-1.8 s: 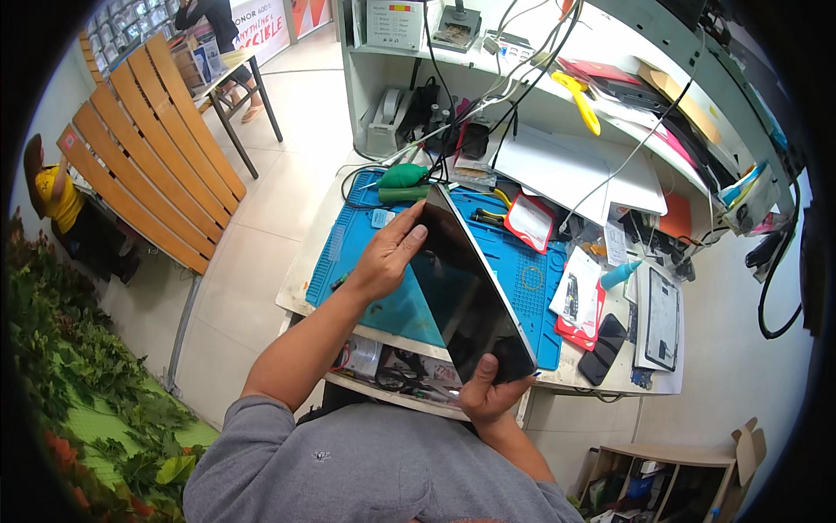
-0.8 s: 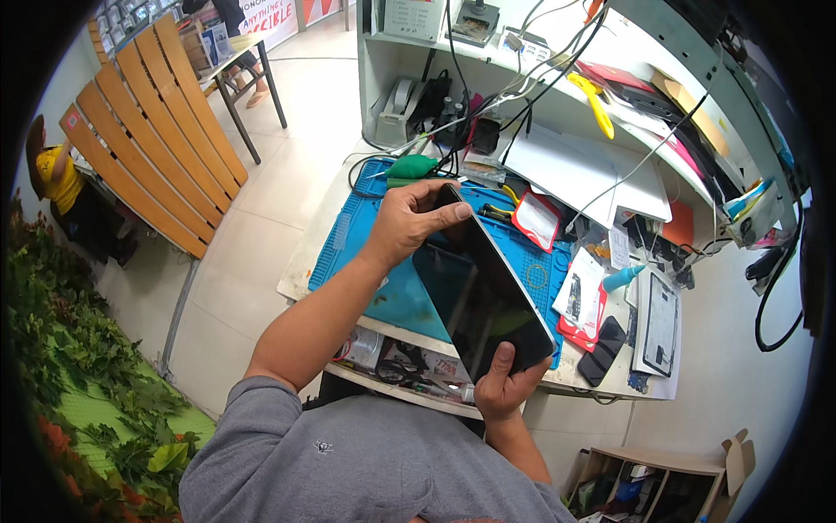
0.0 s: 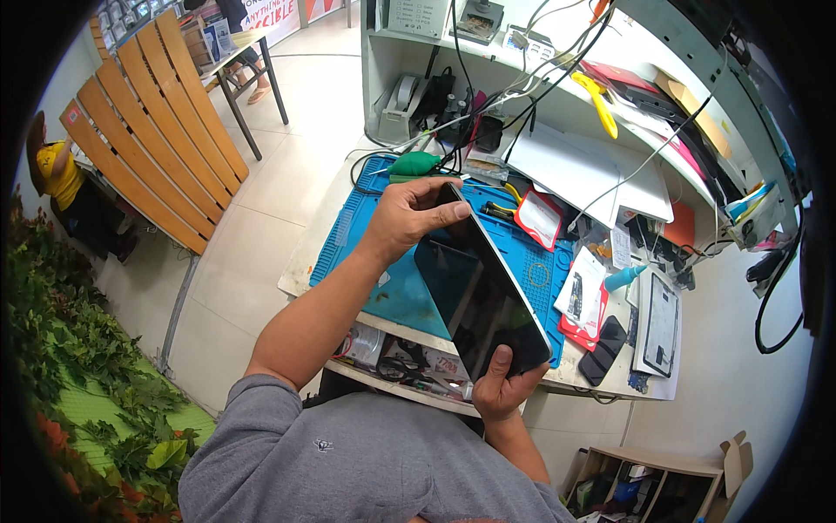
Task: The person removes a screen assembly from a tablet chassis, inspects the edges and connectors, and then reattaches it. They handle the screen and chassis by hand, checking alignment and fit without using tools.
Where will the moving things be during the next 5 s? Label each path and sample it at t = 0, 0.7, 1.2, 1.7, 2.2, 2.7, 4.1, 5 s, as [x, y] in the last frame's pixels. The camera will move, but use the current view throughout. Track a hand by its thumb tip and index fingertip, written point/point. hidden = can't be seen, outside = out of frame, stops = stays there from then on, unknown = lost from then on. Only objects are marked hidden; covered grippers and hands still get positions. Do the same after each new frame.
tablet with glossy black screen: [478, 289] [476, 291] [486, 284] [487, 301] [470, 321] [452, 356] [450, 368] [448, 368]
left hand: [459, 203]/[461, 188] [451, 194]/[460, 190] [446, 194]/[458, 194] [429, 247]/[437, 231] [399, 306]/[404, 278] [378, 377]/[400, 317] [364, 387]/[378, 341] [367, 384]/[375, 345]
right hand: [497, 350]/[516, 332] [493, 354]/[515, 334] [530, 336]/[553, 308] [557, 293]/[555, 266] [522, 271]/[514, 251] [503, 300]/[495, 275] [502, 311]/[495, 283] [502, 311]/[496, 283]

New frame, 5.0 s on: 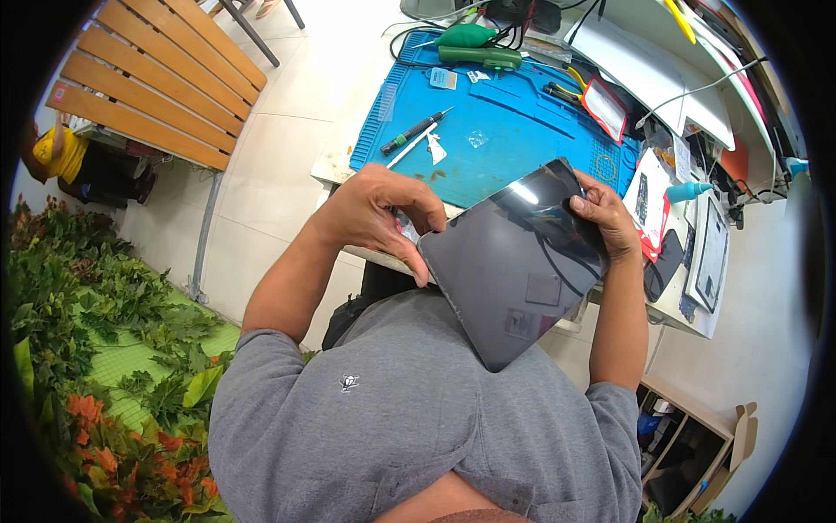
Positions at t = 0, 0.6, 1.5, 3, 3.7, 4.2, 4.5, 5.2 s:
tablet with glossy black screen: [513, 261] [514, 262] [514, 261] [523, 262] [521, 262] [519, 262] [521, 261] [542, 183]
left hand: [424, 280]/[434, 231] [423, 281]/[433, 234] [423, 281]/[435, 233] [424, 222]/[426, 220] [435, 219]/[427, 219] [438, 213]/[432, 218] [432, 221]/[434, 214] [474, 102]/[481, 110]
right hand: [570, 202]/[559, 172] [570, 202]/[559, 173] [572, 203]/[557, 172] [584, 210]/[575, 178] [582, 211]/[573, 178] [580, 210]/[572, 179] [580, 210]/[574, 184] [612, 181]/[616, 157]

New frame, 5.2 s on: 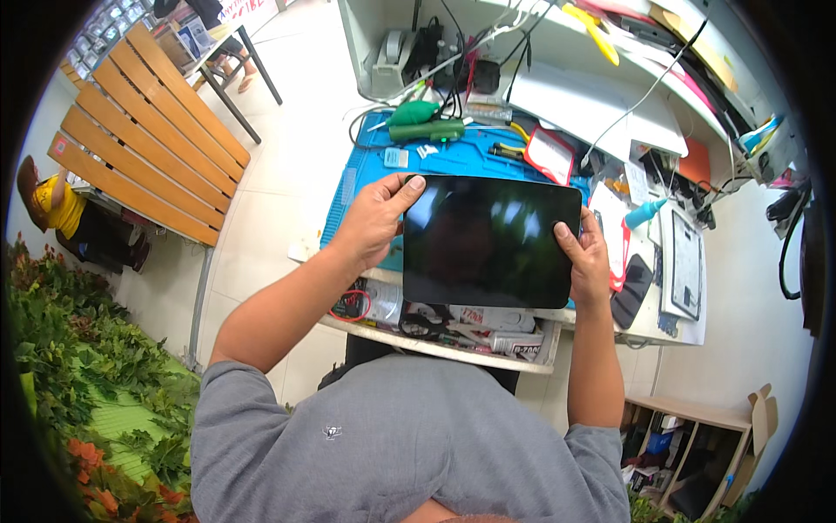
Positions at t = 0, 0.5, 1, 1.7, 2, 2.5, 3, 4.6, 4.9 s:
tablet with glossy black screen: [491, 242] [496, 210] [498, 218] [487, 221] [469, 217] [467, 242] [457, 248] [468, 256] [465, 255]
left hand: [420, 179]/[429, 184] [429, 168]/[435, 162] [453, 198]/[444, 179] [451, 198]/[445, 180] [430, 199]/[428, 186] [431, 178]/[435, 174] [429, 190]/[427, 181] [427, 184]/[409, 185] [420, 185]/[408, 184]
right hand: [558, 225]/[562, 201] [565, 226]/[582, 204] [568, 226]/[582, 206] [528, 210]/[535, 201] [514, 203]/[525, 196] [496, 188]/[497, 182] [485, 199]/[491, 192] [530, 316]/[556, 290] [592, 325]/[628, 318]

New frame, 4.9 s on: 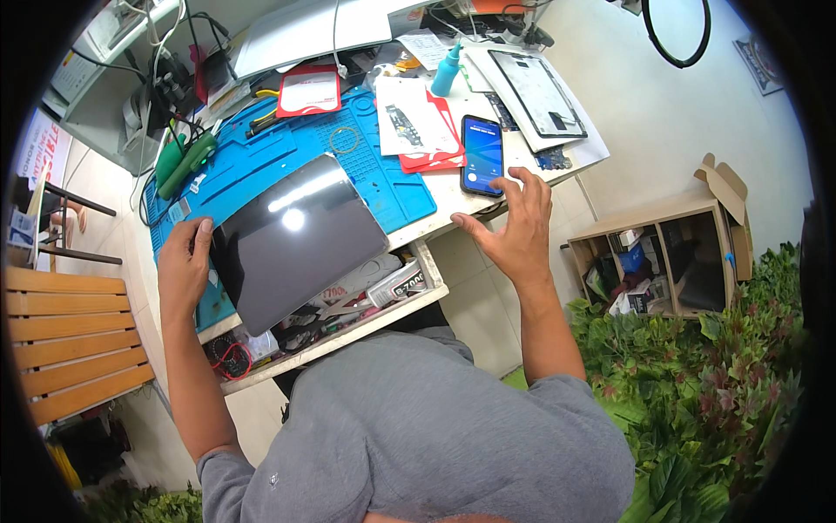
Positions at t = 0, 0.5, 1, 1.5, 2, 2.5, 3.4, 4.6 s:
tablet with glossy black screen: [295, 241] [295, 242] [295, 242] [294, 242] [288, 243] [291, 246] [286, 247] [281, 251]
left hand: [206, 220]/[204, 224] [205, 222]/[202, 226] [204, 221]/[201, 224] [204, 220]/[202, 224] [202, 224]/[201, 223] [188, 245]/[189, 235] [236, 321]/[245, 307] [197, 316]/[207, 290]
right hand: [459, 218]/[496, 185] [455, 197]/[506, 139] [460, 200]/[518, 140] [377, 263]/[384, 230] [353, 267]/[353, 239] [400, 236]/[401, 210] [392, 228]/[393, 214] [381, 215]/[385, 202]

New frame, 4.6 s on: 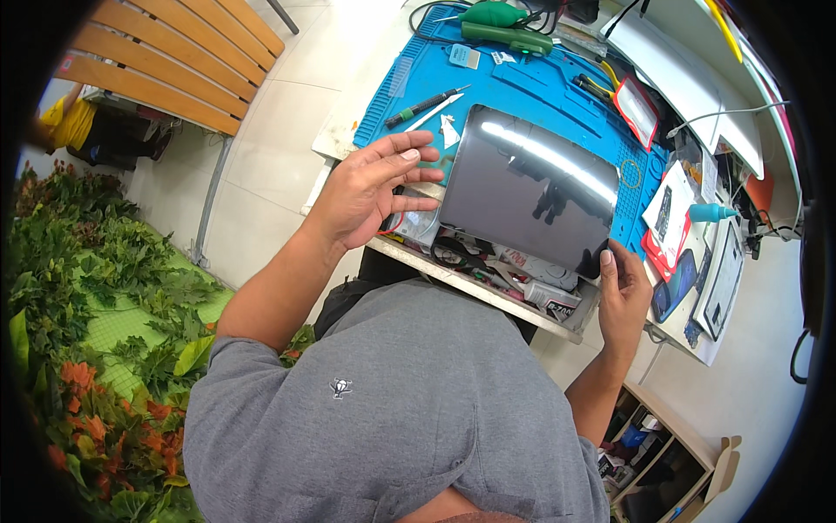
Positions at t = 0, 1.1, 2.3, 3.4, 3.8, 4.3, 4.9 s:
left hand: [409, 150]/[430, 139] [404, 150]/[427, 138] [403, 154]/[429, 142] [409, 164]/[424, 143] [439, 196]/[440, 140] [448, 205]/[506, 180] [454, 180]/[490, 164]
right hand: [606, 252]/[609, 243] [606, 254]/[609, 245] [606, 257]/[609, 246] [535, 261]/[557, 242] [540, 254]/[546, 249] [548, 251]/[555, 244] [615, 215]/[606, 207]

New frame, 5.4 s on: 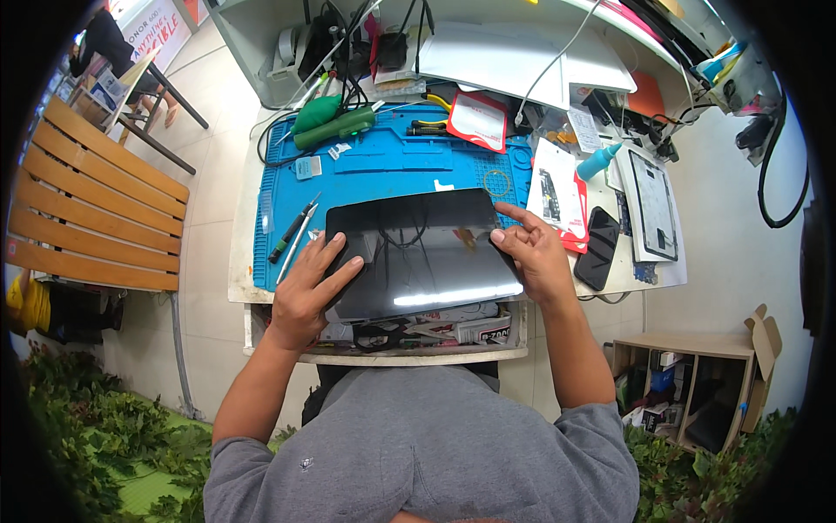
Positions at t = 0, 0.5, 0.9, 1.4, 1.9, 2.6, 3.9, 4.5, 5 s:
left hand: [339, 282]/[359, 259] [339, 286]/[363, 263] [347, 287]/[364, 265] [345, 286]/[366, 263] [320, 295]/[352, 270] [384, 199]/[375, 188] [364, 174]/[369, 163] [341, 279]/[329, 249] [342, 282]/[329, 237]
right hand: [493, 236]/[497, 210] [495, 236]/[499, 210] [502, 244]/[506, 216] [499, 242]/[504, 214] [492, 249]/[500, 214] [486, 251]/[495, 217] [485, 249]/[495, 215] stops

